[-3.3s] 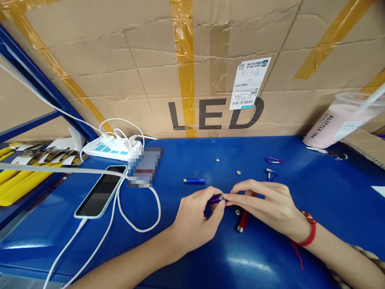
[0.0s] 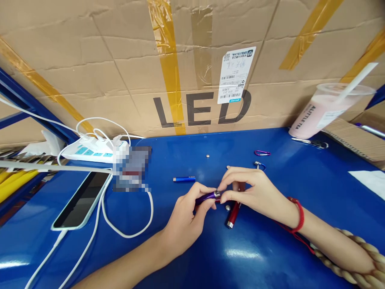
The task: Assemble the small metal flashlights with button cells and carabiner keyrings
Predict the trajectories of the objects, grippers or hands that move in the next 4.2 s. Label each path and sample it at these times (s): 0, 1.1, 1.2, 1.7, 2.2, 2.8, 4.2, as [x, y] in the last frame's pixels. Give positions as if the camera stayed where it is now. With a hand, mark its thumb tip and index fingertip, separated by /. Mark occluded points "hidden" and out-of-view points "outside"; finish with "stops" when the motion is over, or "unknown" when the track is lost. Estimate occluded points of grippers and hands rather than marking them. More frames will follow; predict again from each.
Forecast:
purple flashlight body: [206, 197] [192, 187] [193, 185] [198, 188] [204, 193] stops
silver flashlight end cap: [218, 193] [221, 152] stops
left hand: [211, 196]/[215, 195] [198, 182]/[202, 172] [199, 182]/[206, 177] [205, 188]/[211, 183] [214, 194]/[217, 188] [212, 193]/[214, 189] [211, 188]/[211, 187]
right hand: [216, 195]/[220, 193] [252, 160]/[249, 158] [252, 161]/[248, 160] [232, 180]/[225, 177] [217, 188]/[212, 189] [216, 194]/[209, 193] [250, 155]/[241, 151]

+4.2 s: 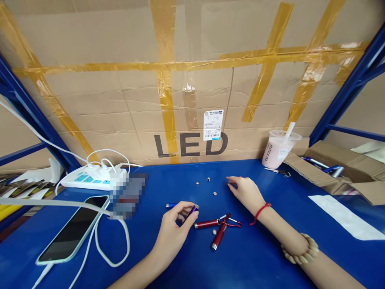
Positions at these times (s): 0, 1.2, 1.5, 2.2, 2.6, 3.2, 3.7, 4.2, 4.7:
purple flashlight body: [191, 214] [194, 215] [193, 216] [180, 203] [182, 203] [185, 205] [190, 209] [193, 214] [192, 211]
silver button cell: hidden [215, 193] [201, 210] [189, 206] [193, 205] [199, 203] [204, 201] hidden hidden
left hand: [198, 210]/[199, 210] [201, 217]/[199, 213] [200, 220]/[200, 213] [188, 203]/[184, 200] [189, 204]/[185, 201] [191, 204]/[187, 202] [197, 212]/[198, 207] [199, 215]/[201, 210] [197, 211]/[197, 207]
right hand: [231, 183]/[225, 179] [215, 191]/[210, 184] [201, 210]/[199, 195] [206, 203]/[199, 192] [196, 243]/[186, 211] [204, 209]/[197, 210] [205, 203]/[201, 202] [204, 214]/[194, 206] [239, 185]/[242, 185]

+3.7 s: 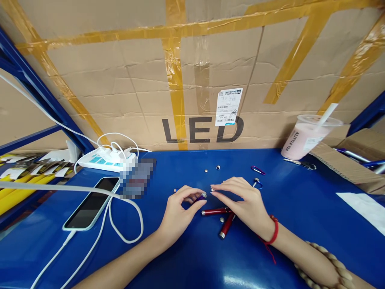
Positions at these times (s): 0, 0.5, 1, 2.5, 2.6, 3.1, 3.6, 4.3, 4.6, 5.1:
purple flashlight body: [198, 197] [201, 202] [199, 198] hidden hidden hidden [177, 191] [184, 202] [187, 204] [191, 205]
blue carabiner keyring: [257, 184] [257, 184] [257, 184] [232, 179] [232, 179] [233, 186] stops
left hand: [205, 200]/[206, 195] [207, 203]/[209, 198] [205, 199]/[205, 195] [196, 185]/[197, 192] [195, 184]/[196, 191] [181, 179]/[182, 182] [188, 185]/[180, 191] [198, 194]/[189, 206] [201, 199]/[191, 209] [204, 202]/[195, 207]
right hand: [214, 192]/[210, 190] [212, 203]/[202, 195] [252, 175]/[256, 175] [223, 177]/[221, 176] [225, 178]/[224, 177] [241, 175]/[239, 176] [254, 174]/[250, 171] [220, 191]/[218, 169] [218, 187]/[216, 166] [222, 182]/[218, 180]

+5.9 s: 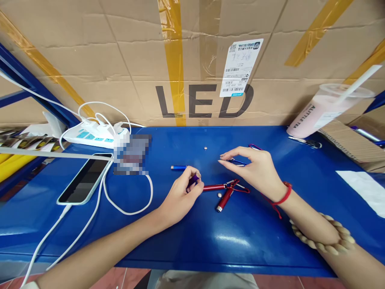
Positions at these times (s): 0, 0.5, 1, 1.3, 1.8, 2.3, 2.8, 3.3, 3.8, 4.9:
purple flashlight body: [192, 182] [196, 174] [197, 177] [198, 182] [197, 183] [201, 192] [204, 191] [197, 186] [197, 181] [199, 183]
silver flashlight end cap: [220, 159] [221, 164] [217, 167] [212, 170] [211, 181] [214, 191] [210, 190] [210, 184] [209, 179] [209, 179]
left hand: [202, 180]/[200, 181] [199, 174]/[202, 177] [202, 176]/[206, 178] [207, 182]/[207, 182] [208, 183]/[206, 183] [209, 193]/[211, 194] [205, 190]/[211, 193] [204, 183]/[213, 182] [202, 181]/[209, 180] [205, 183]/[210, 180]
right hand: [222, 160]/[223, 159] [219, 165]/[222, 166] [218, 165]/[216, 166] [213, 170]/[212, 172] [211, 180]/[213, 183] [211, 189]/[215, 193] [210, 187]/[216, 203] [209, 184]/[213, 194] [218, 177]/[212, 178] [217, 177]/[209, 179]

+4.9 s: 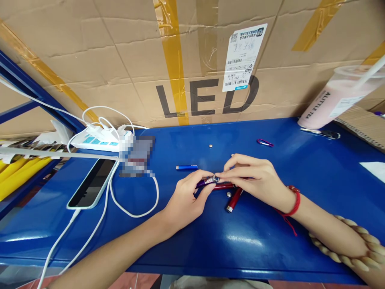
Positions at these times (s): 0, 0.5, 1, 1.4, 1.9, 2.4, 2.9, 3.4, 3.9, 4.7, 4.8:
purple flashlight body: [206, 182] [210, 184] [208, 185] [212, 182] [207, 179] [198, 172] [194, 172] [195, 175] [200, 175] [203, 182] [201, 179]
silver flashlight end cap: [216, 178] [218, 181] [216, 182] [216, 181] [215, 177] [200, 152] [200, 152] [200, 152] [206, 153] [219, 163] [220, 161]
left hand: [213, 183]/[217, 179] [212, 184]/[214, 188] [210, 185]/[214, 188] [210, 182]/[221, 176] [210, 179]/[216, 180] [205, 171]/[209, 171] [200, 170]/[204, 166] [200, 173]/[204, 169] [205, 177]/[211, 170] [202, 169]/[211, 170] [201, 168]/[209, 169]
right hand: [224, 176]/[216, 178] [224, 177]/[221, 184] [223, 177]/[223, 188] [218, 179]/[222, 184] [213, 182]/[218, 182] [214, 175]/[215, 175] [216, 168]/[211, 158] [202, 154]/[197, 148] [205, 155]/[208, 156] [217, 168]/[219, 162] [218, 167]/[219, 162]

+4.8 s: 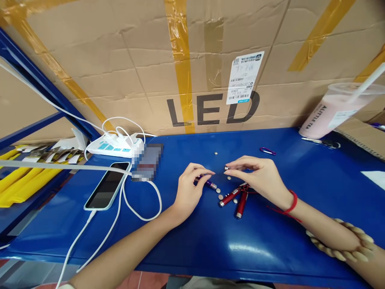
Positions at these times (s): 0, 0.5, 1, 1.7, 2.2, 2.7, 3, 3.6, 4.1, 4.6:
purple flashlight body: [209, 184] [206, 183] [204, 174] [212, 181] [212, 184] [210, 184] [204, 173] [206, 173] [210, 179] [212, 180]
silver button cell: [229, 177] [229, 177] [226, 179] [223, 180] [219, 182] hidden hidden hidden hidden hidden
silver button cell: [218, 190] [218, 190] [218, 190] [218, 190] [218, 190] [218, 190] hidden hidden hidden [223, 184]
left hand: [209, 174]/[216, 175] [213, 185]/[216, 176] [208, 173]/[216, 168] [219, 185]/[220, 180] [219, 185]/[221, 181] [216, 183]/[219, 180] [209, 175]/[210, 171] [211, 176]/[212, 172] [215, 181]/[216, 177] [217, 182]/[218, 177]
right hand: [225, 173]/[226, 169] [230, 167]/[225, 171] [226, 178]/[227, 177] [228, 178]/[226, 181] [222, 184]/[221, 183] [222, 184]/[220, 181] [219, 190]/[218, 188] [222, 184]/[216, 183] [224, 184]/[220, 188] [223, 185]/[224, 184]

